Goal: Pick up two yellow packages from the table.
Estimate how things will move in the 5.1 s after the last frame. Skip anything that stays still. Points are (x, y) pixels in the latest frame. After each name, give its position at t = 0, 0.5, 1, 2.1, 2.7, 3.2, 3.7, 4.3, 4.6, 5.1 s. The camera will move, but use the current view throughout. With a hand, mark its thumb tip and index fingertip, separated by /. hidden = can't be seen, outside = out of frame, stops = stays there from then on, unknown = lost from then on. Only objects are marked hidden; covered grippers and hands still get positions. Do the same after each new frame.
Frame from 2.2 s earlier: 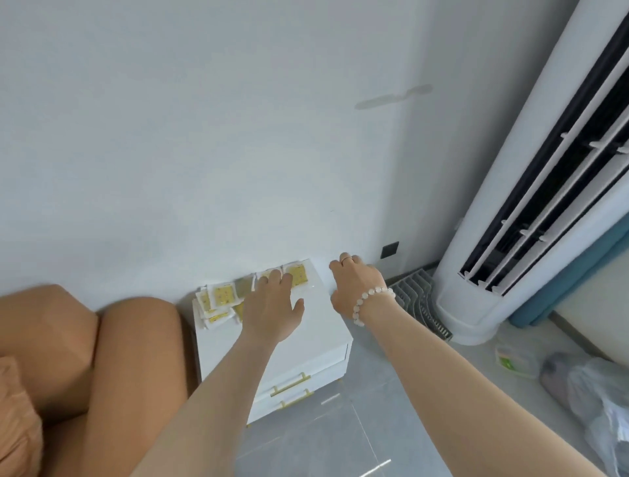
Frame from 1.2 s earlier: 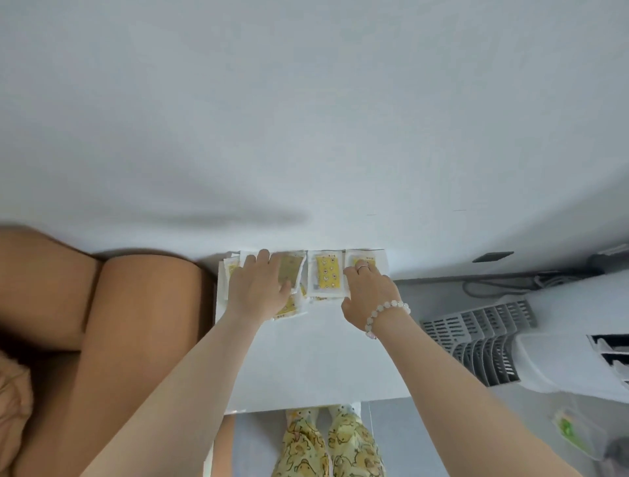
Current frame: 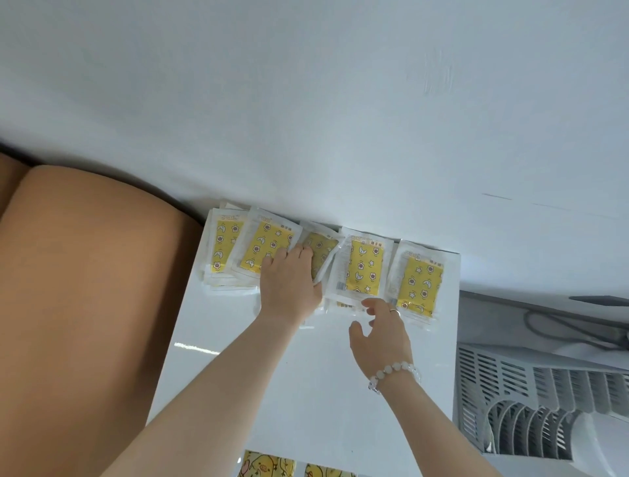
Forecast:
yellow patterned package: (319, 252) (332, 253) (345, 285) (374, 328) (394, 331) (392, 310) (416, 338) (400, 314) (402, 294) hidden
yellow patterned package: (265, 246) (265, 246) (265, 246) (265, 246) (273, 246) (301, 254) (357, 296) (347, 256) (365, 325) (374, 334)
left hand: (317, 269)/(309, 242) (311, 261)/(321, 252) (300, 289)/(336, 268) (318, 286)/(348, 272) (283, 256)/(241, 231) (319, 255)/(303, 245) (350, 280)/(352, 274) (343, 273)/(332, 245) (383, 313)/(370, 303) (395, 318)/(386, 300)
right hand: (357, 316)/(362, 297) (354, 309)/(356, 296) (404, 279)/(373, 297) (353, 330)/(347, 318) (377, 332)/(377, 320) (382, 285)/(384, 291) (383, 289)/(378, 296) (401, 304)/(394, 303) (396, 294)/(379, 302) (351, 321)/(351, 315)

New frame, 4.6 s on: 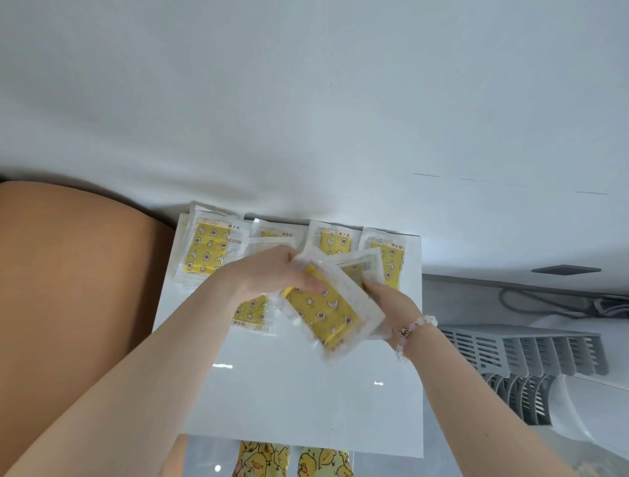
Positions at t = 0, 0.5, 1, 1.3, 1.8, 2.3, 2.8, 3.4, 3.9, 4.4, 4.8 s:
yellow patterned package: (326, 305) (338, 315) (367, 300) (367, 307) (361, 309) (360, 297) hidden hidden hidden hidden hidden
yellow patterned package: (252, 310) (252, 310) (252, 310) (254, 297) (262, 302) (284, 284) (348, 290) (378, 306) (386, 317) (385, 321) (378, 318)
yellow patterned package: (269, 265) (269, 265) (269, 265) (269, 265) (269, 265) (269, 265) (269, 265) (269, 265) (277, 261) (283, 258) (289, 279)
left hand: (338, 291)/(329, 285) (354, 297)/(346, 282) (245, 257)/(230, 258) (263, 300)/(224, 302) (265, 306)/(244, 308) (289, 287)/(278, 284) (350, 290)/(335, 296) (266, 287)/(232, 316) unknown
right hand: (358, 277)/(345, 287) (312, 302)/(316, 299) (348, 294)/(353, 294) (350, 300)/(354, 301) (348, 300)/(352, 303) (359, 294)/(353, 292) (374, 263)/(345, 271) (369, 294)/(369, 301) (376, 305)/(377, 308) (373, 311)/(377, 314) (368, 308)/(369, 310)

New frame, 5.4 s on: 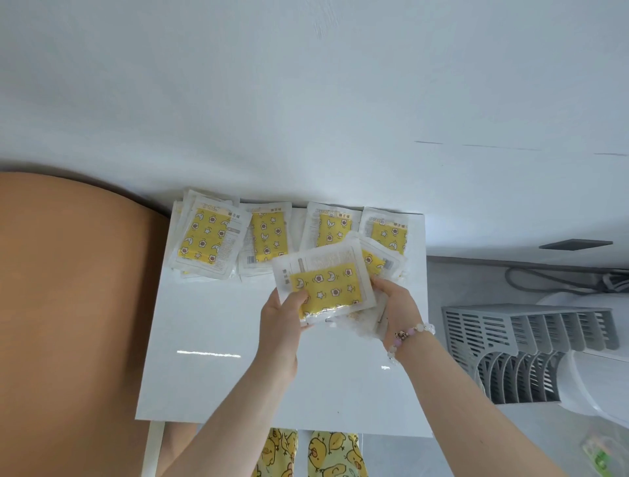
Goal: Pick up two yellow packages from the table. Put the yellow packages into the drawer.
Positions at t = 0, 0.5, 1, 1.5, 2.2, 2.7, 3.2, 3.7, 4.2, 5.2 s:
yellow patterned package: hidden hidden hidden hidden (359, 293) (380, 301) outside hidden hidden hidden
yellow patterned package: (374, 266) (367, 296) (367, 288) (362, 286) (326, 280) hidden hidden hidden hidden hidden
yellow patterned package: (325, 286) (321, 304) (321, 299) (315, 294) (298, 298) (327, 327) hidden hidden hidden hidden
left hand: (307, 290)/(307, 277) (319, 283)/(311, 232) (332, 296)/(321, 281) (321, 288)/(313, 275) (297, 287)/(309, 279) (325, 304)/(326, 285) outside unknown
right hand: (364, 278)/(350, 277) (359, 292)/(345, 292) (348, 288)/(338, 291) (363, 268)/(350, 274) (346, 282)/(339, 286) (367, 294)/(359, 296) outside unknown

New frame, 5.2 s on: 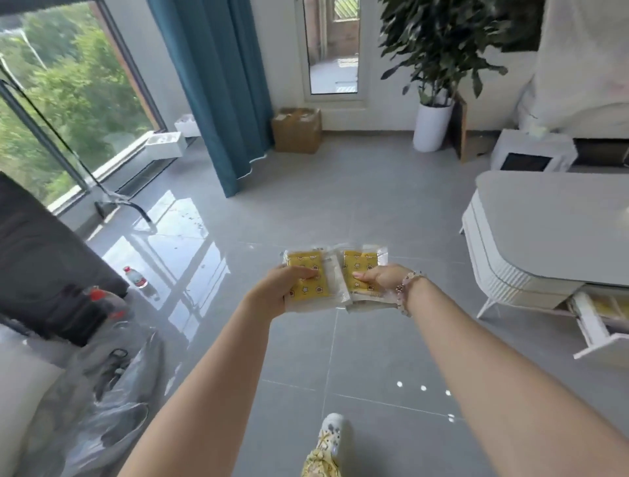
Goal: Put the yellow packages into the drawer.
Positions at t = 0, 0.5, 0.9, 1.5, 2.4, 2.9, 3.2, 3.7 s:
yellow patterned package: (363, 272) (505, 257) outside outside outside outside outside outside
yellow patterned package: (310, 276) (457, 237) (615, 267) outside outside outside outside outside
left hand: (316, 276)/(318, 272) (463, 239)/(465, 238) (624, 273)/(626, 274) outside outside outside outside outside
right hand: (350, 278)/(351, 281) (491, 248)/(491, 259) outside outside outside outside outside outside

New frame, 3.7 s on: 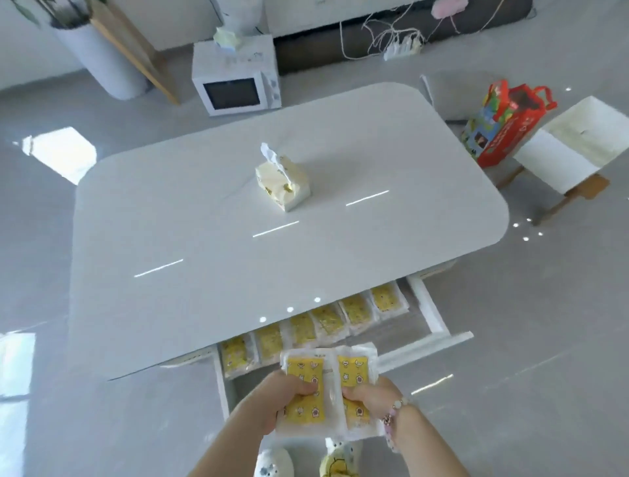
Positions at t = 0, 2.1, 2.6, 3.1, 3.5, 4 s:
yellow patterned package: (356, 389) hidden hidden (290, 331) (287, 338) (276, 341)
yellow patterned package: (307, 390) hidden hidden (264, 391) (272, 390) (250, 391)

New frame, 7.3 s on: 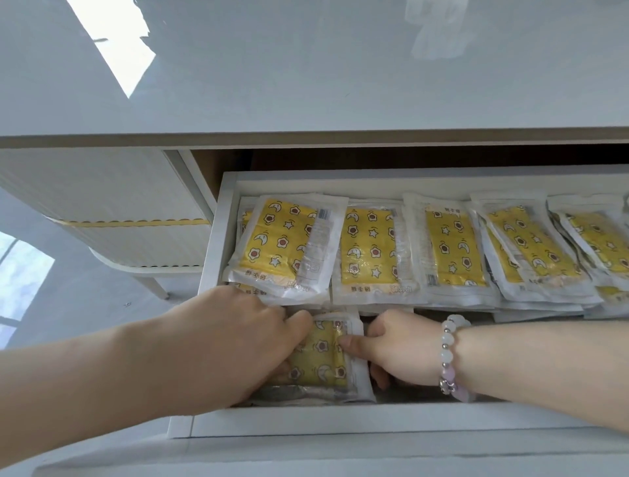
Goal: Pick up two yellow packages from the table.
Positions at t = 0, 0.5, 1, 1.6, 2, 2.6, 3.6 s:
right hand: (331, 333)/(379, 368) (333, 335)/(370, 364) (375, 368)/(385, 359) unknown

